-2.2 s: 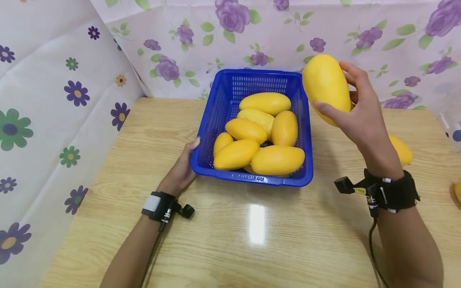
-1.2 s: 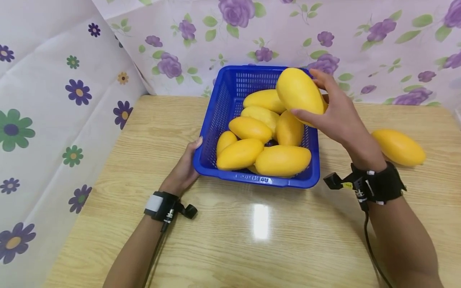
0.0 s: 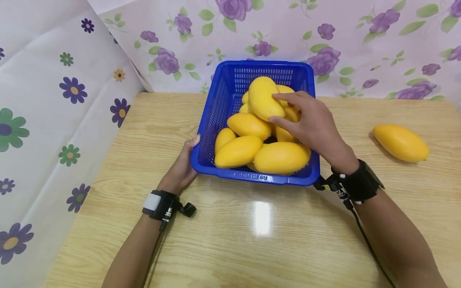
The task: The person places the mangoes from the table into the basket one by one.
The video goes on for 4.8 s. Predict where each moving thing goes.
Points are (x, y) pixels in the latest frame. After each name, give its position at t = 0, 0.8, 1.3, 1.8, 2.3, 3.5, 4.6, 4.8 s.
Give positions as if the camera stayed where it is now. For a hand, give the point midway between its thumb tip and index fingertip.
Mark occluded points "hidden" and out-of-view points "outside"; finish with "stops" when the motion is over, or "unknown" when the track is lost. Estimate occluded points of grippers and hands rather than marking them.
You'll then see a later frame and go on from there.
orange-yellow mango: (401, 142) (401, 142) (401, 142) (401, 142) (401, 142) (398, 135) (389, 129) (386, 127)
right hand: (269, 109) (291, 100) (304, 99) (330, 99) (358, 106) (382, 127) (373, 119) (368, 117)

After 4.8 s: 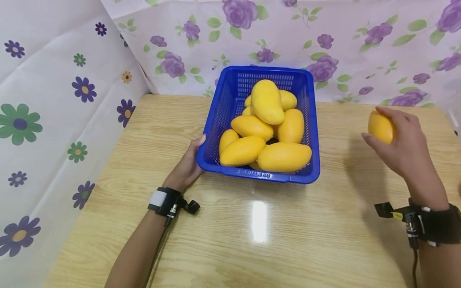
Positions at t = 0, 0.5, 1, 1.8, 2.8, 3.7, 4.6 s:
orange-yellow mango: (381, 128) (367, 114) (338, 102) (304, 95) (295, 90) (296, 97) (296, 97)
right hand: (364, 121) (349, 110) (322, 98) (293, 92) (287, 85) (300, 102) (320, 109)

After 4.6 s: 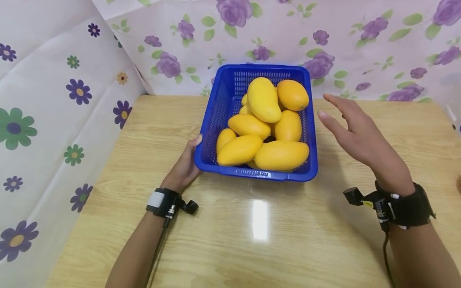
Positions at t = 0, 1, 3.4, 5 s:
right hand: (316, 106) (386, 121) unknown

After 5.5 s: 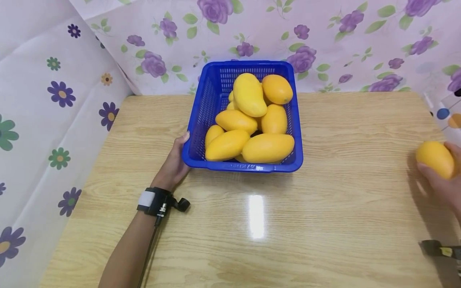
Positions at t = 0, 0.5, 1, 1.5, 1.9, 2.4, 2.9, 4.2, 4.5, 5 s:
large golden mango: (435, 160) (425, 150) (421, 145) (417, 137) (416, 129) (401, 122) (395, 111) (352, 71) (344, 69) (346, 68)
right hand: (428, 153) (416, 144) (411, 139) (406, 131) (405, 124) (391, 116) (384, 108) (344, 67) (336, 65) (335, 65)

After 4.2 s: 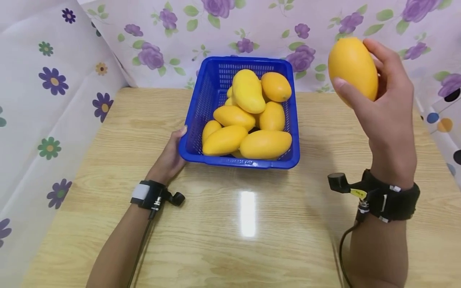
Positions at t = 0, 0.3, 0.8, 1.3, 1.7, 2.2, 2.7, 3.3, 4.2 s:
large golden mango: (353, 70) (345, 68) (347, 67) (326, 73) (313, 77) (304, 80) (284, 91) (262, 106) (252, 117)
right hand: (345, 66) (338, 64) (336, 64) (319, 68) (305, 76) (294, 79) (275, 90) (254, 105) (245, 117)

